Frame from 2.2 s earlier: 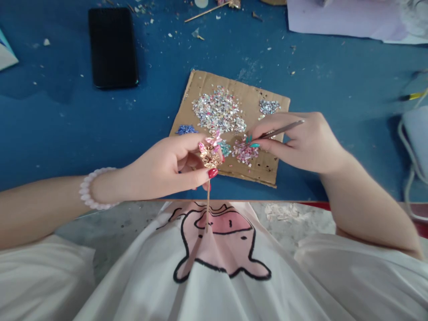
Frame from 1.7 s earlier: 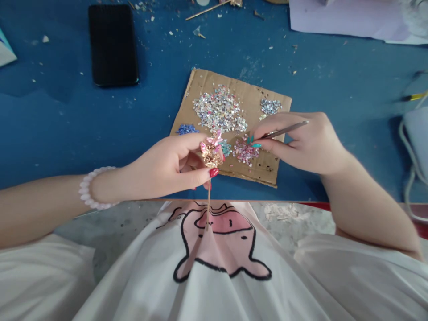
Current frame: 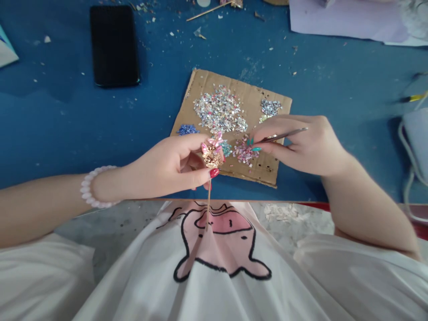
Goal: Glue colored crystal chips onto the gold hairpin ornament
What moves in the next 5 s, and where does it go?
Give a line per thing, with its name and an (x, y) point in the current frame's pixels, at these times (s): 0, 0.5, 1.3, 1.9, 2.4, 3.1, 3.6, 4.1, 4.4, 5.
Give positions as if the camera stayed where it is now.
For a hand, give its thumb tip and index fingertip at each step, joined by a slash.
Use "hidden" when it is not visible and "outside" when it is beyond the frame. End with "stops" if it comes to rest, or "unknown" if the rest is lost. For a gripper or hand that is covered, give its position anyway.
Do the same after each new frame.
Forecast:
gold hairpin with pink butterfly ornament: (212, 160) (214, 164) (211, 158) (207, 147) (198, 125) (200, 124) (202, 128) (205, 140) (208, 148) (209, 149)
metal tweezers: (278, 136) (294, 137) (274, 145) (309, 88) (307, 84) (309, 81) (311, 80) (305, 97) (269, 156) (258, 157)
left hand: (213, 174)/(211, 172) (217, 180)/(213, 174) (215, 174)/(215, 168) (212, 165)/(210, 157) (206, 140)/(202, 135) (207, 134)/(202, 132) (209, 139)/(208, 135) (213, 158)/(209, 150) (215, 164)/(209, 157) (213, 165)/(210, 158)
right hand: (254, 142)/(251, 145) (259, 137)/(256, 146) (250, 151)/(247, 155) (294, 93)/(286, 95) (304, 70)/(309, 74) (295, 77)/(302, 79) (299, 75)/(305, 79) (276, 108)/(273, 109) (245, 167)/(246, 170) (235, 167)/(236, 168)

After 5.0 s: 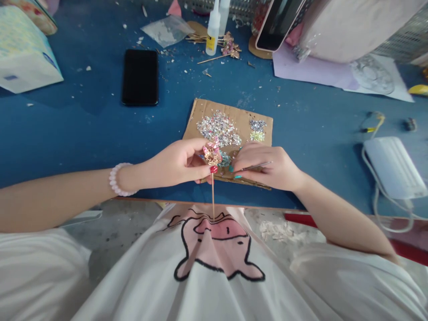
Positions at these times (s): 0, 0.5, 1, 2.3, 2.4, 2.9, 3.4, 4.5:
gold hairpin with pink butterfly ornament: (212, 159) (213, 159) (213, 163) (216, 168) stops
metal tweezers: (251, 167) (249, 166) (258, 170) (255, 177) (254, 177) (255, 178) (256, 178) (263, 179)
left hand: (214, 172)/(213, 166) (214, 173)/(214, 167) (215, 176)/(215, 169) (214, 180)/(213, 176) (214, 179)/(213, 176) (215, 179)/(212, 176) (215, 179)/(211, 176) (213, 180)/(207, 176)
right hand: (232, 175)/(233, 176) (233, 174)/(233, 175) (245, 173)/(241, 174) stops

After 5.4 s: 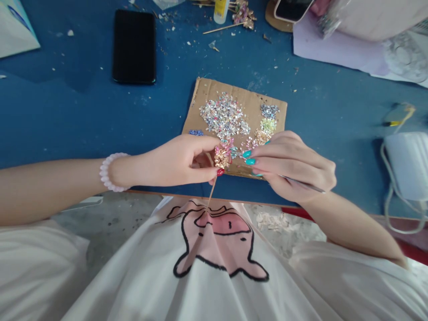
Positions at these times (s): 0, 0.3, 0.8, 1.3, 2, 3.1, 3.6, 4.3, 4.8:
metal tweezers: (281, 176) (280, 176) (295, 172) (301, 117) (269, 123) (270, 122) (269, 122) stops
right hand: (258, 166)/(248, 169) (258, 166)/(250, 169) (261, 162)/(255, 162) (272, 125)/(281, 118) (250, 124)/(252, 127) stops

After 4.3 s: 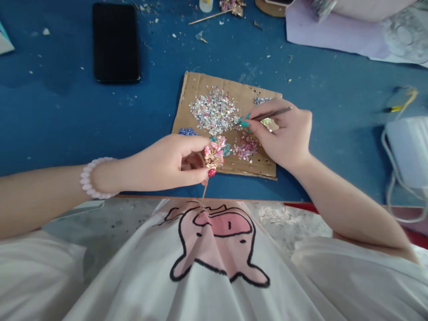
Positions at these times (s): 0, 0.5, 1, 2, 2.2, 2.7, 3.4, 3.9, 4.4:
metal tweezers: (263, 116) (261, 119) (260, 124) (261, 118) (261, 119) (263, 118) (263, 131) stops
right hand: (243, 118)/(244, 120) (243, 120)/(243, 122) (240, 125)/(239, 128) (242, 120)/(241, 122) (242, 120)/(240, 122) (241, 119)/(241, 122) (242, 133)/(242, 137) stops

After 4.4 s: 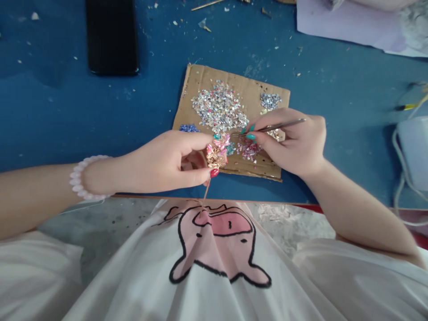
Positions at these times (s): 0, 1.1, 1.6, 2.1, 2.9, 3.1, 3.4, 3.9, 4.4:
gold hairpin with pink butterfly ornament: (215, 159) (216, 159) (215, 159) (216, 159) (216, 160) (215, 157) (213, 152) (211, 147) (208, 141)
metal tweezers: (272, 127) (270, 127) (270, 127) (270, 128) (315, 149) (308, 148) (288, 146) (283, 130) (282, 123)
right hand: (248, 129)/(247, 133) (246, 131)/(245, 133) (247, 131)/(245, 133) (247, 131)/(244, 134) (264, 147)/(264, 156) (261, 146)/(263, 153) (252, 143)/(258, 151) (255, 132)/(256, 138) (256, 127)/(257, 134)

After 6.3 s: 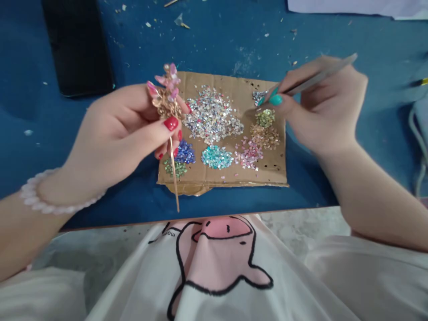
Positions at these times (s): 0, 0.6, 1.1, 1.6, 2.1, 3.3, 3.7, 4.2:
gold hairpin with pink butterfly ornament: (167, 107) (156, 91) (164, 100) (185, 128) stops
metal tweezers: (306, 84) (311, 72) (322, 70) (264, 118) (259, 121) (259, 121) (263, 121) (266, 137)
left hand: (175, 120)/(179, 118) (163, 117)/(166, 105) (170, 124)/(170, 120) (186, 143)/(190, 146) (186, 145)/(192, 147) (187, 145)/(193, 146) (187, 144)/(192, 146) (184, 144)/(191, 147)
right hand: (269, 97)/(272, 97) (289, 93)/(285, 76) (294, 87)/(290, 79) (236, 123)/(235, 127) (229, 127)/(231, 131) (234, 122)/(233, 132) (235, 122)/(235, 131) (233, 142)/(237, 149)

